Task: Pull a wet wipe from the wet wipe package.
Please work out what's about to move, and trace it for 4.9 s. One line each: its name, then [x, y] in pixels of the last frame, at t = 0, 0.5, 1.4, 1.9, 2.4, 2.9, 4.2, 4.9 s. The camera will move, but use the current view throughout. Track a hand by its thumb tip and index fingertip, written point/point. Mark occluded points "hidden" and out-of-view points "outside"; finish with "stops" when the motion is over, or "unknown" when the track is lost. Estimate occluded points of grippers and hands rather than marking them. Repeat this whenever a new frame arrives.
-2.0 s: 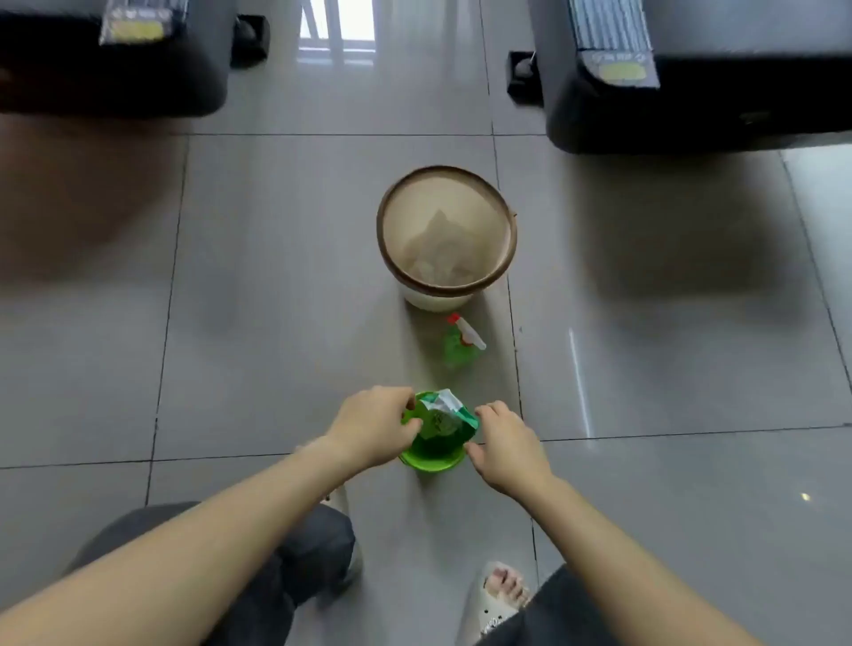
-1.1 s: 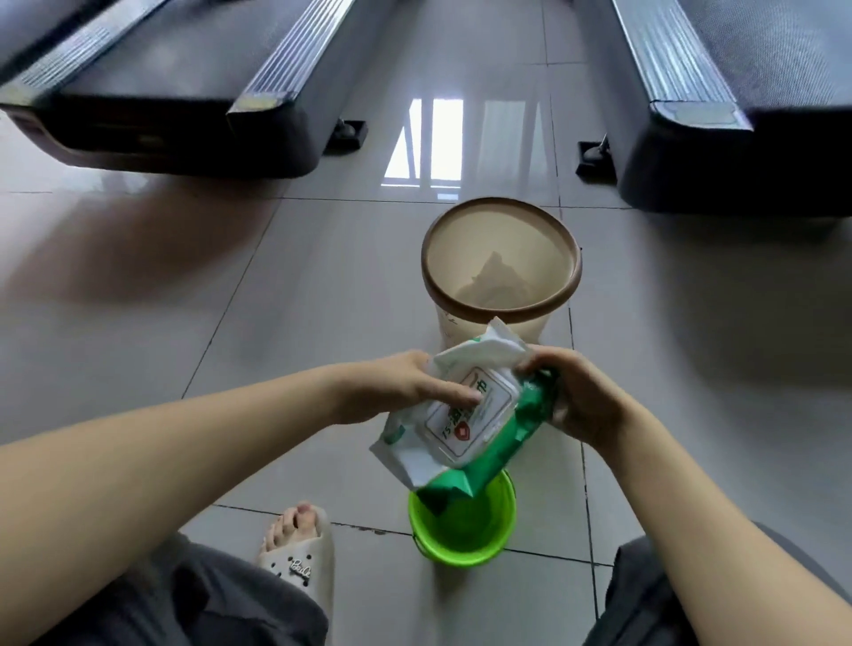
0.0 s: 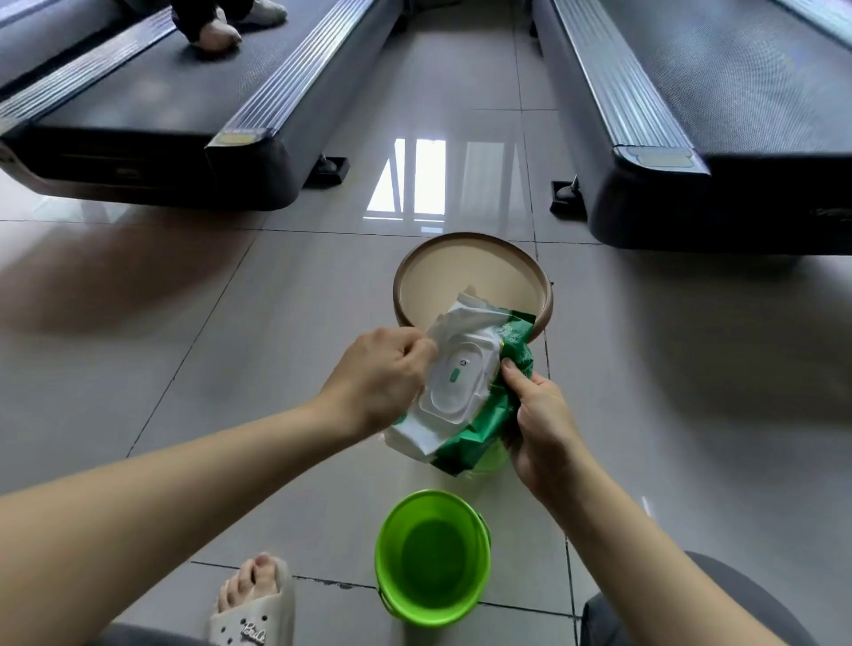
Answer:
green and white wet wipe package: [462, 384] [452, 404] [468, 404] [455, 408] [454, 410] [459, 406] [459, 402] [453, 402]
left hand: [432, 336]/[414, 375] [434, 378]/[442, 370] [449, 395]/[444, 406] [446, 397]/[446, 404] [441, 394]/[435, 401] [441, 390]/[430, 396] [446, 381]/[426, 400] [438, 372]/[449, 390]
right hand: [498, 362]/[475, 358] [487, 369]/[461, 366] [480, 361]/[470, 368] [474, 366]/[461, 371] [464, 370]/[453, 375] [471, 365]/[460, 369] [474, 360]/[462, 366] [479, 365]/[468, 369]

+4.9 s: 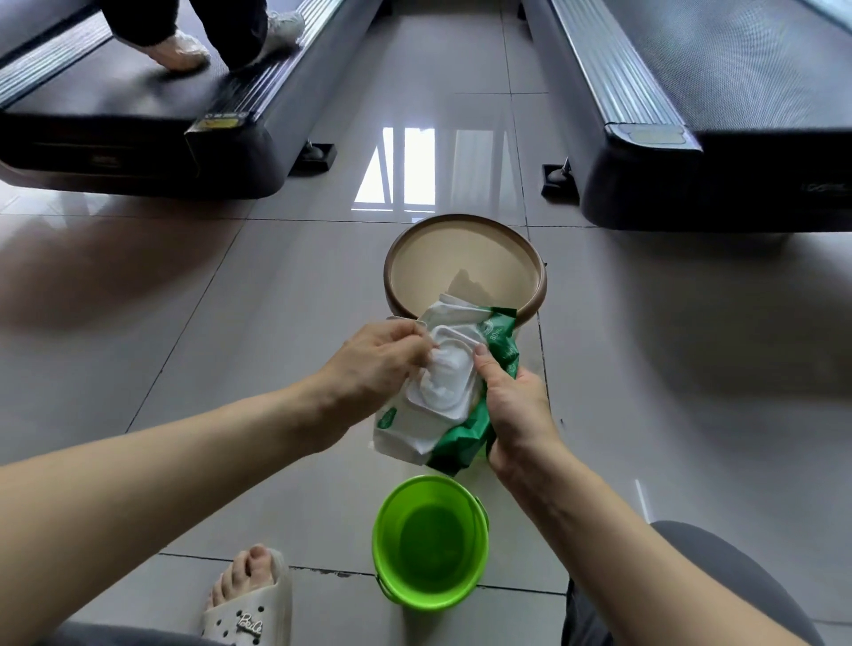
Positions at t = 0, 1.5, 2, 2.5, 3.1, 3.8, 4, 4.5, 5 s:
green and white wet wipe package: [447, 384] [413, 410] [450, 359] [464, 359] [484, 368] [464, 398] [454, 437] [433, 520] [448, 530]
white wet wipe: [441, 360] [403, 327] [314, 401] [321, 416] [332, 422] [345, 429] [334, 453] [374, 441] [413, 419]
left hand: [431, 352]/[443, 369] [396, 239]/[392, 259] [407, 350]/[384, 366] [427, 374]/[387, 382] [475, 390]/[458, 338] [448, 398]/[434, 400] [446, 434]/[427, 430] [395, 411]/[415, 409] [438, 392]/[432, 386]
right hand: [473, 345]/[462, 350] [437, 388]/[431, 372] [467, 337]/[447, 328] [456, 365]/[456, 340] [476, 346]/[471, 337] [479, 380]/[471, 364] [472, 415]/[473, 395] [439, 499]/[446, 492] [487, 478]/[480, 474]

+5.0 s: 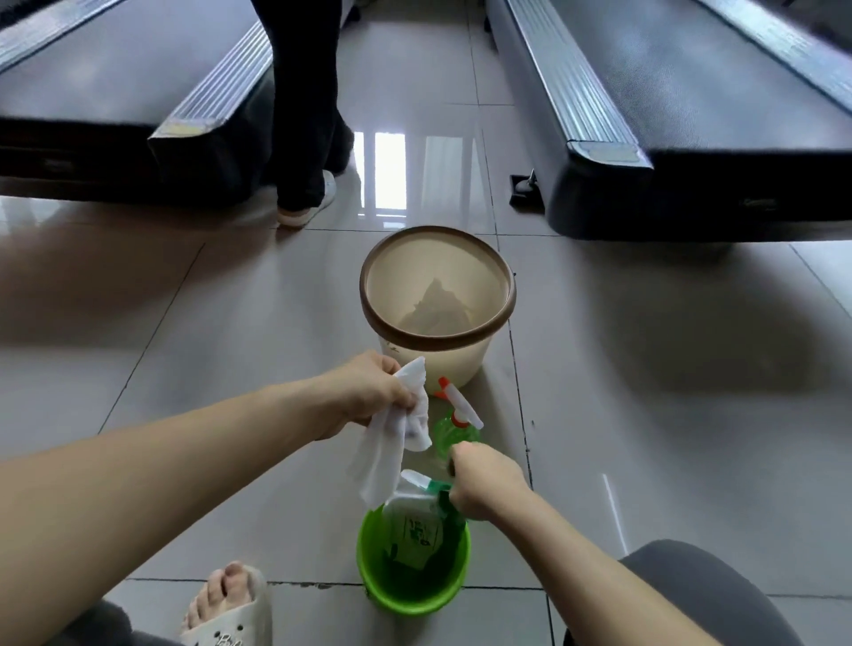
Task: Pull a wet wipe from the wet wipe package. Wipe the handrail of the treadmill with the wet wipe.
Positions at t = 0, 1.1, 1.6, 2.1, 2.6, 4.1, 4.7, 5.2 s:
white wet wipe: [393, 429] hidden hidden hidden hidden outside outside outside

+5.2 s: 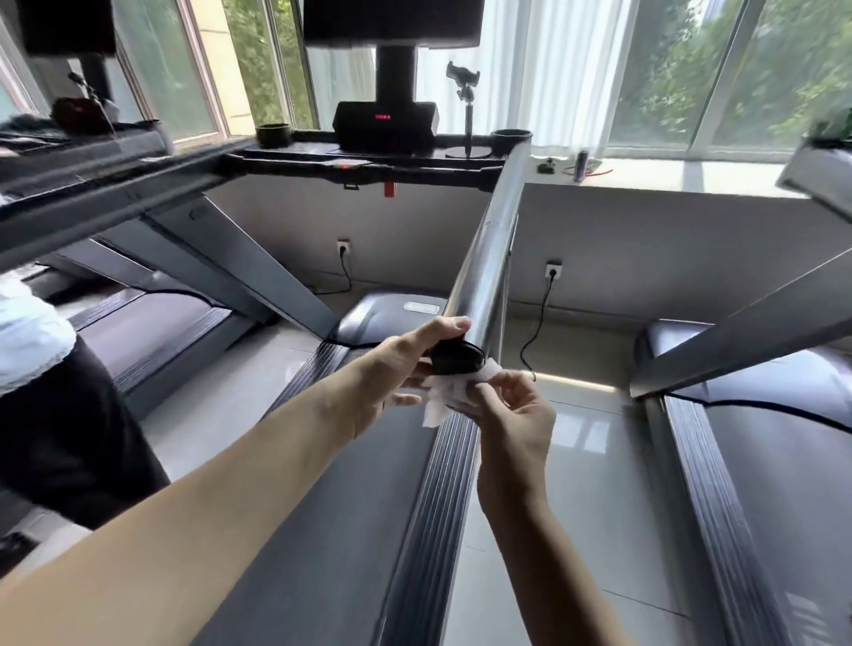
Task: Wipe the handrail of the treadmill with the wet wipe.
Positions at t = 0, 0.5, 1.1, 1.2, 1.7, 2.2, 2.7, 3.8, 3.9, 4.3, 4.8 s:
white wet wipe: [455, 392] [459, 372] [451, 372] [449, 383] [453, 377] [446, 356] [457, 358] [445, 383] [446, 375] [461, 403] [468, 396]
left hand: [473, 328]/[475, 357] [474, 320]/[475, 352] [466, 320]/[479, 361] [467, 318]/[475, 360] [462, 377]/[457, 397] [426, 331]/[425, 348] [440, 336]/[433, 345] [450, 371]/[440, 387] [452, 367]/[441, 376] [469, 393]/[472, 390] [470, 385]/[472, 385]
right hand: [468, 383]/[473, 386] [462, 368]/[471, 376] [460, 362]/[476, 378] [461, 373]/[478, 392] [463, 375]/[478, 398] [468, 356]/[466, 346] [491, 358]/[493, 354] [456, 374]/[465, 390] [460, 374]/[468, 383] [472, 392]/[475, 395] [474, 390]/[479, 381]

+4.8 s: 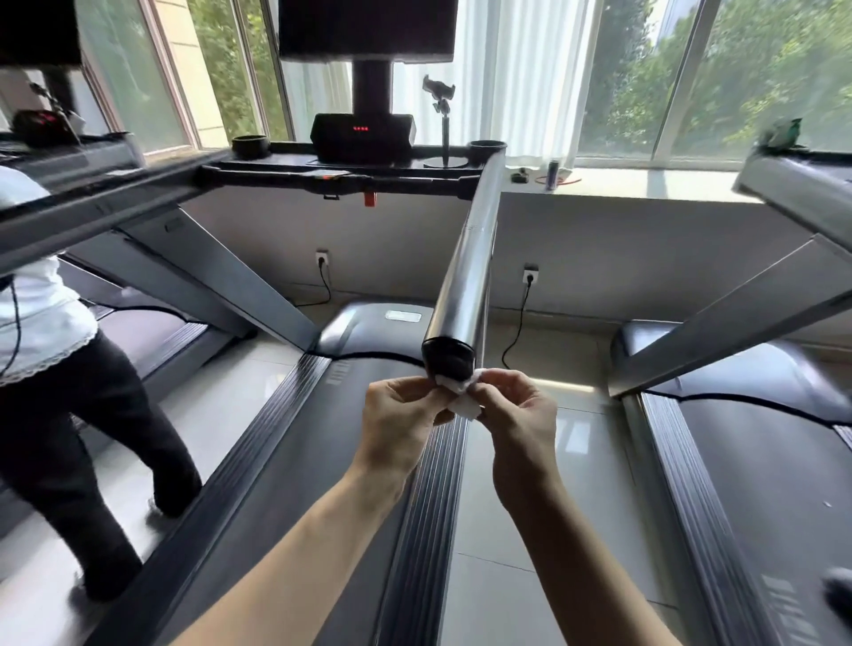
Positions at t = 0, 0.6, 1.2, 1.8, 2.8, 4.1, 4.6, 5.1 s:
white wet wipe: [461, 394] [450, 375] [439, 383] [449, 383] [450, 391] hidden [430, 384] [448, 393]
left hand: [462, 384]/[464, 383] [442, 367]/[453, 371] [431, 379]/[432, 371] [447, 365]/[427, 368] [449, 325]/[451, 353] [444, 332]/[417, 334] [440, 327]/[421, 335] [450, 335]/[428, 319]
right hand: [467, 388]/[471, 379] [463, 376]/[462, 366] [437, 400]/[436, 390] [478, 368]/[476, 364] [464, 383]/[470, 384] unknown

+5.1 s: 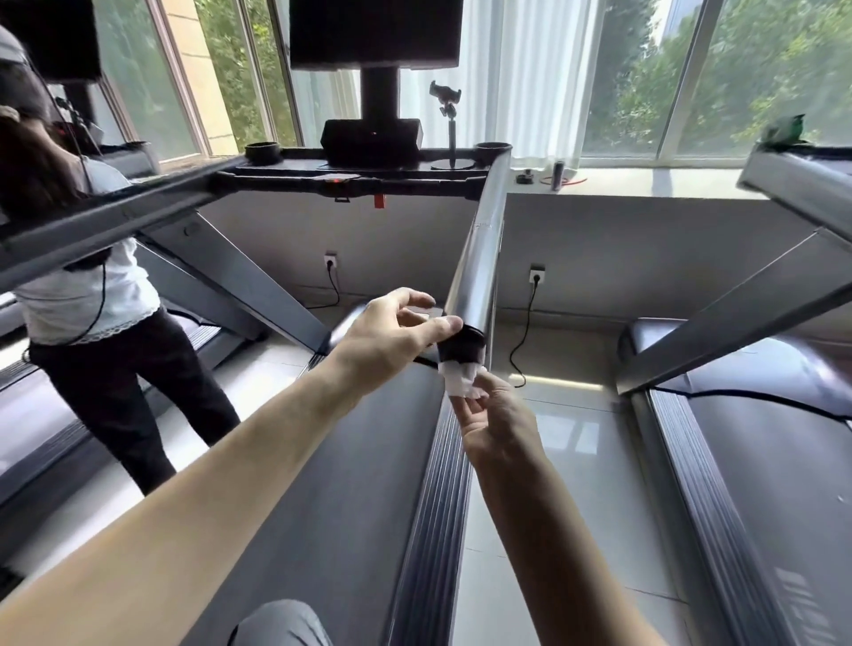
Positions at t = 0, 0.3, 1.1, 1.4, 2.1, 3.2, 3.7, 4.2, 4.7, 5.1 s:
white wet wipe: [461, 378] [459, 388] [482, 331] [479, 285] [483, 301] [492, 350] [496, 341] [488, 350] [489, 327] [490, 313]
left hand: [463, 321]/[441, 309] [465, 329]/[445, 313] [490, 334]/[457, 337] [484, 333]/[449, 339] [490, 330]/[466, 336] [492, 324]/[461, 338] [498, 327]/[451, 346] [497, 328]/[447, 344] [495, 321]/[441, 351] [495, 324]/[450, 355]
right hand: [455, 377]/[464, 368] [460, 376]/[467, 372] [493, 306]/[477, 309] [487, 272]/[476, 285] [490, 301]/[481, 300] [491, 339]/[498, 345] [493, 341]/[498, 341] [490, 335]/[496, 344] [492, 320]/[497, 326] [502, 311]/[496, 308]

